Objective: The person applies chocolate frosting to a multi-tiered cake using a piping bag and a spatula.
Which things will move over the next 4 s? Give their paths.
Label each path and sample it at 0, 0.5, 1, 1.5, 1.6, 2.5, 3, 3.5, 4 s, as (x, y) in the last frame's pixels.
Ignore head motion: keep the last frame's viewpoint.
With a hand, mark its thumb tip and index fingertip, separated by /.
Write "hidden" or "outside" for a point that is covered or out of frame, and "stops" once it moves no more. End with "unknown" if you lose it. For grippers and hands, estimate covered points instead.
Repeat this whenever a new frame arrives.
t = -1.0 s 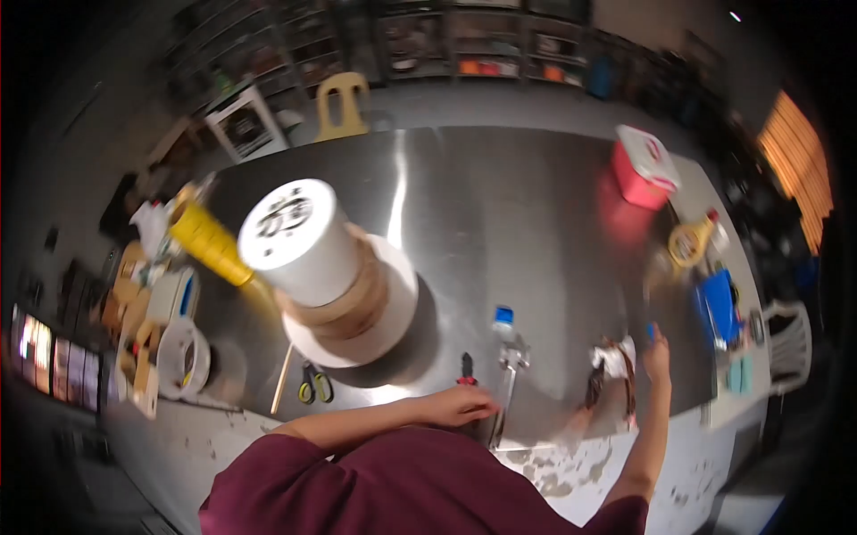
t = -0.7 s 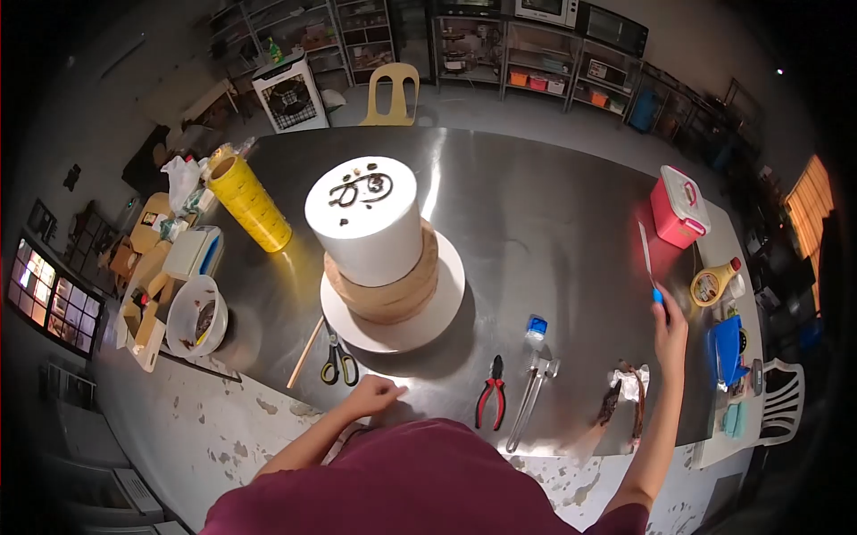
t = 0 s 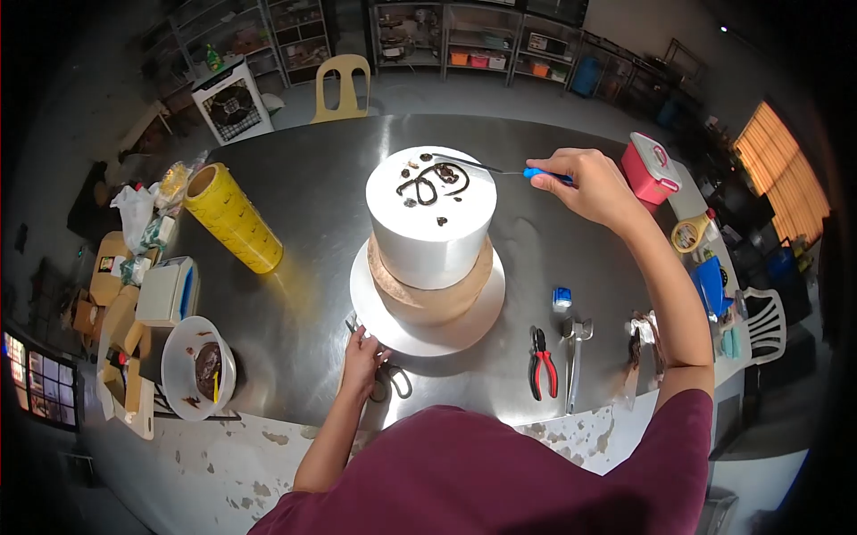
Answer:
blue-handled offset spatula: (506, 173) (497, 203) (492, 209) (483, 219) (481, 220) (504, 212) (503, 216) stops
left hand: (374, 337)/(369, 325) (384, 343)/(376, 331) (406, 358)/(403, 345) (385, 346)/(384, 332) (392, 350)/(392, 335) (390, 343)/(391, 336) (405, 356)/(404, 347) (380, 345)/(376, 328) (389, 351)/(386, 334)
right hand: (539, 185)/(538, 167) (537, 218)/(535, 196) (530, 226)/(530, 205) (521, 237)/(522, 220) (522, 235)/(523, 218) (541, 238)/(540, 217) (540, 243)/(540, 222) (541, 246)/(544, 226) (547, 247)/(547, 228)

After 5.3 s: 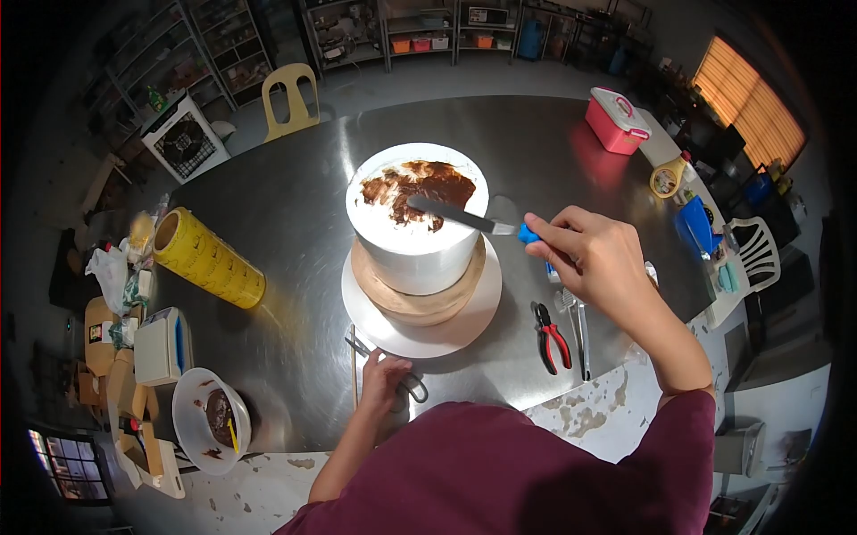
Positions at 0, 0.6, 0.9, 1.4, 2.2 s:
blue-handled offset spatula: (493, 227) (473, 215) (491, 193) (483, 222) (474, 173)
left hand: (399, 363)/(394, 346) (382, 350)/(376, 341) (390, 353)/(380, 344) (410, 361)/(400, 350) (393, 355)/(385, 344)
right hand: (540, 247)/(538, 227) (517, 233)/(514, 209) (533, 217)/(531, 194) (532, 240)/(530, 216) (509, 188)/(510, 171)

